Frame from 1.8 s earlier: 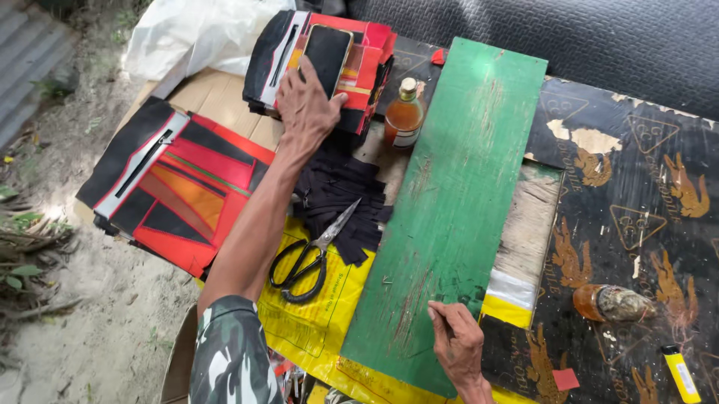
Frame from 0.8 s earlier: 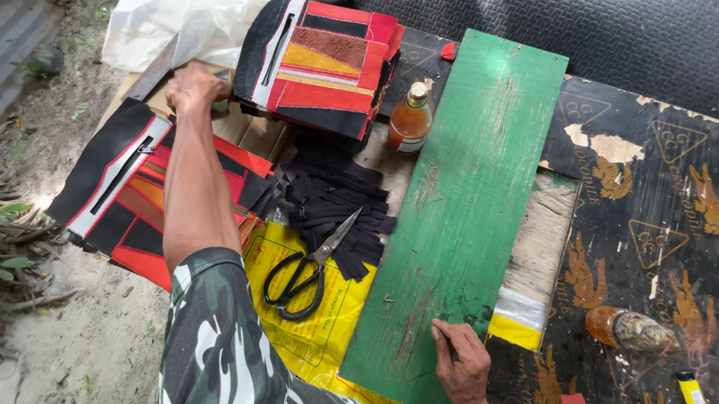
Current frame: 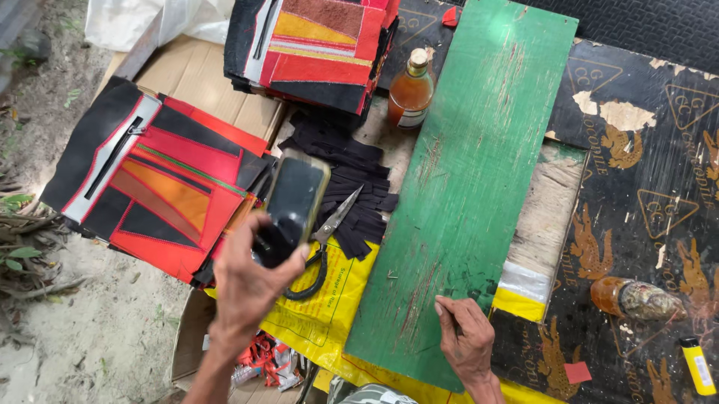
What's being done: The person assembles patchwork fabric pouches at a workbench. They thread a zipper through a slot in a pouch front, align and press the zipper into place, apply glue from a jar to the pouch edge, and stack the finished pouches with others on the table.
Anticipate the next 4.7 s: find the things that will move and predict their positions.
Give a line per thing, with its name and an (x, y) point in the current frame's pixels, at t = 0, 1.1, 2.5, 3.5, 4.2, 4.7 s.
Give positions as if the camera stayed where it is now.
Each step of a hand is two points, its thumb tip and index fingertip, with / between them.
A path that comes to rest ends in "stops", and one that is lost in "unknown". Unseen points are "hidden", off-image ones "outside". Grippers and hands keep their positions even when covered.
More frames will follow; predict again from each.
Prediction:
black smartphone: (290, 209) (285, 218) (281, 230) stops
black-handled scissors: (320, 238) (328, 246) (372, 265) stops
patchwork pouch front with zipper slot: (309, 36) (309, 36) (482, 262) (484, 324) stops
small glass glue jar: (610, 295) (610, 295) (610, 295) (624, 329) (608, 331) (679, 363)
glue-crusted jar lid: (649, 302) (649, 302) (649, 302) (671, 345) (658, 370) (655, 372)
yellow lighter: (698, 366) (698, 366) (698, 366) (698, 366) (698, 366) outside
left hand: (302, 249)/(269, 223) (302, 229)/(283, 213) (429, 186)/(427, 173) (597, 333)/(614, 305) (582, 352)/(607, 306) (567, 342)/(587, 304)
right hand: (439, 307)/(441, 299) (341, 286)/(336, 256) (494, 363)/(523, 319) (610, 295)/(638, 310) (606, 354)/(687, 360) outside

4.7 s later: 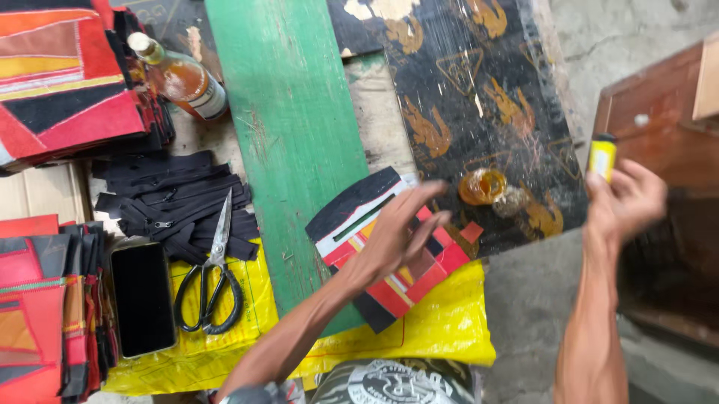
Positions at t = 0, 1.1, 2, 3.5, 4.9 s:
patchwork pouch front with zipper slot: (384, 251) (384, 251) (387, 245) (471, 265) (464, 264)
glue-crusted jar lid: (511, 202) (521, 193) (539, 161) stops
yellow lighter: (602, 159) (190, 287) (180, 284) stops
left hand: (450, 221)/(446, 182) (202, 261)/(186, 246) (337, 245)/(301, 208) (429, 216)/(440, 207) (434, 224)/(440, 215)
right hand: (589, 170)/(628, 154) (501, 205)/(551, 172) (500, 196)/(542, 162) (519, 310)/(544, 306) (537, 195)/(517, 178)

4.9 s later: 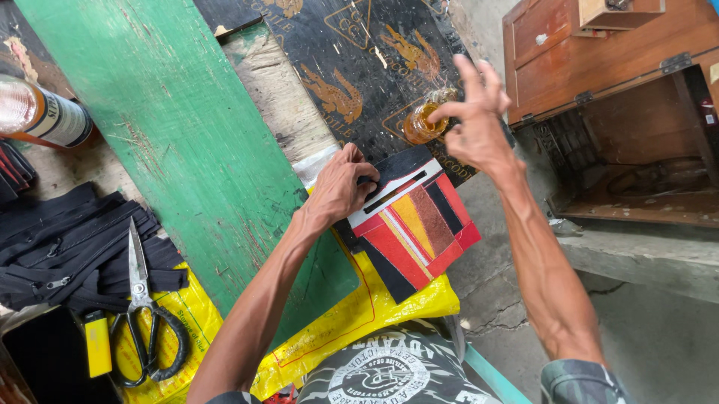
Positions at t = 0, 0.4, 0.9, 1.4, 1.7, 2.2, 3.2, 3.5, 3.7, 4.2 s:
left hand: (371, 191)/(374, 180) (372, 189)/(375, 179) (370, 189)/(373, 178) (355, 188)/(375, 177) (354, 188)/(375, 178) (352, 186)/(375, 178) (353, 186)/(375, 175) (357, 187)/(378, 177) stops
right hand: (459, 135)/(437, 124) (468, 154)/(447, 126) (502, 166)/(492, 168) (441, 224)/(430, 169) (437, 222)/(425, 167) (436, 224)/(421, 170) (432, 220)/(424, 171) (428, 223)/(414, 176) (413, 237)/(388, 189) (419, 228)/(403, 178)

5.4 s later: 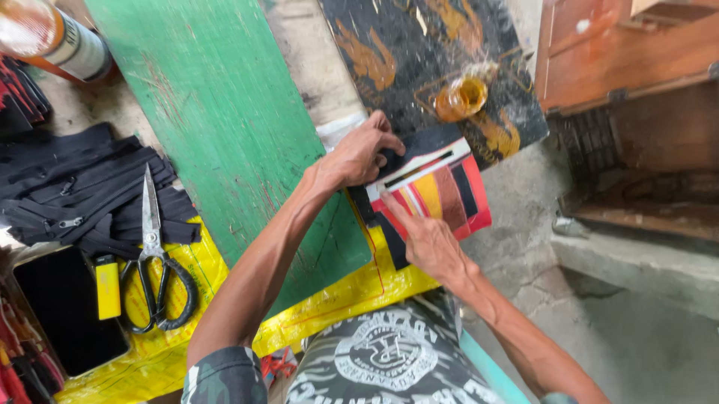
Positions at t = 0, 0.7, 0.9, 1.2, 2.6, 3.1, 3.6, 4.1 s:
glue-crusted jar lid: (482, 73) (482, 73) (482, 73) (482, 73) (483, 72) (482, 90) stops
left hand: (377, 166)/(399, 153) (370, 196)/(367, 193) (369, 207)/(369, 194) (365, 172)/(359, 169) (478, 81)/(474, 73) (465, 89)/(467, 87) (464, 92)/(466, 92) (457, 93)/(469, 82)
right hand: (414, 231)/(389, 188) (412, 225)/(390, 189) (413, 226)/(393, 191) (412, 225)/(393, 188) (517, 127)/(548, 88) (484, 107)/(509, 81) (492, 105)/(508, 80) (480, 105)/(502, 82)

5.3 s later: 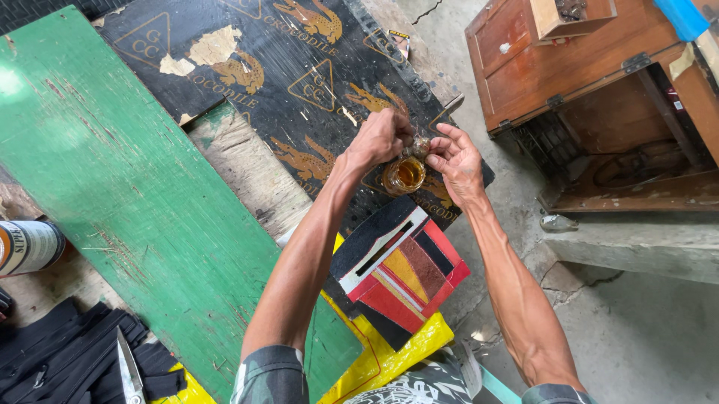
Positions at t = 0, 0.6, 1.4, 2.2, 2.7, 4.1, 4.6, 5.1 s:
patchwork pouch front with zipper slot: (397, 272) (388, 274) (393, 289) (347, 258) (364, 240) (368, 235) stops
left hand: (407, 138)/(416, 133) (327, 260)/(319, 255) (312, 280)/(301, 259) (294, 256)/(289, 235) (322, 216)/(298, 187) (332, 233)/(312, 193) (336, 240)/(318, 194) (334, 239)/(317, 194)
right hand: (427, 159)/(438, 124) (399, 227)/(393, 205) (421, 255)/(365, 216) (401, 179)/(453, 125) (435, 168)/(419, 143) (453, 197)/(429, 196) (435, 283)/(428, 227) (433, 275)/(423, 221)

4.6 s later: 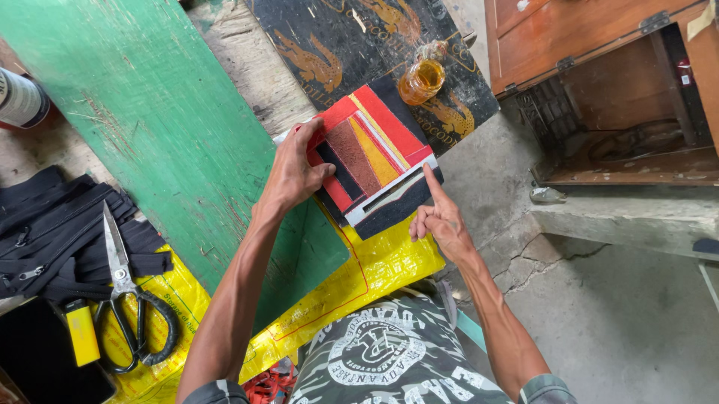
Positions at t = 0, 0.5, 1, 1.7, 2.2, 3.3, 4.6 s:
right hand: (428, 225)/(427, 170) (426, 216)/(423, 162) (428, 217)/(417, 165) (406, 230)/(385, 188) (394, 237)/(364, 203) (400, 244)/(365, 207) (463, 86)/(441, 86)

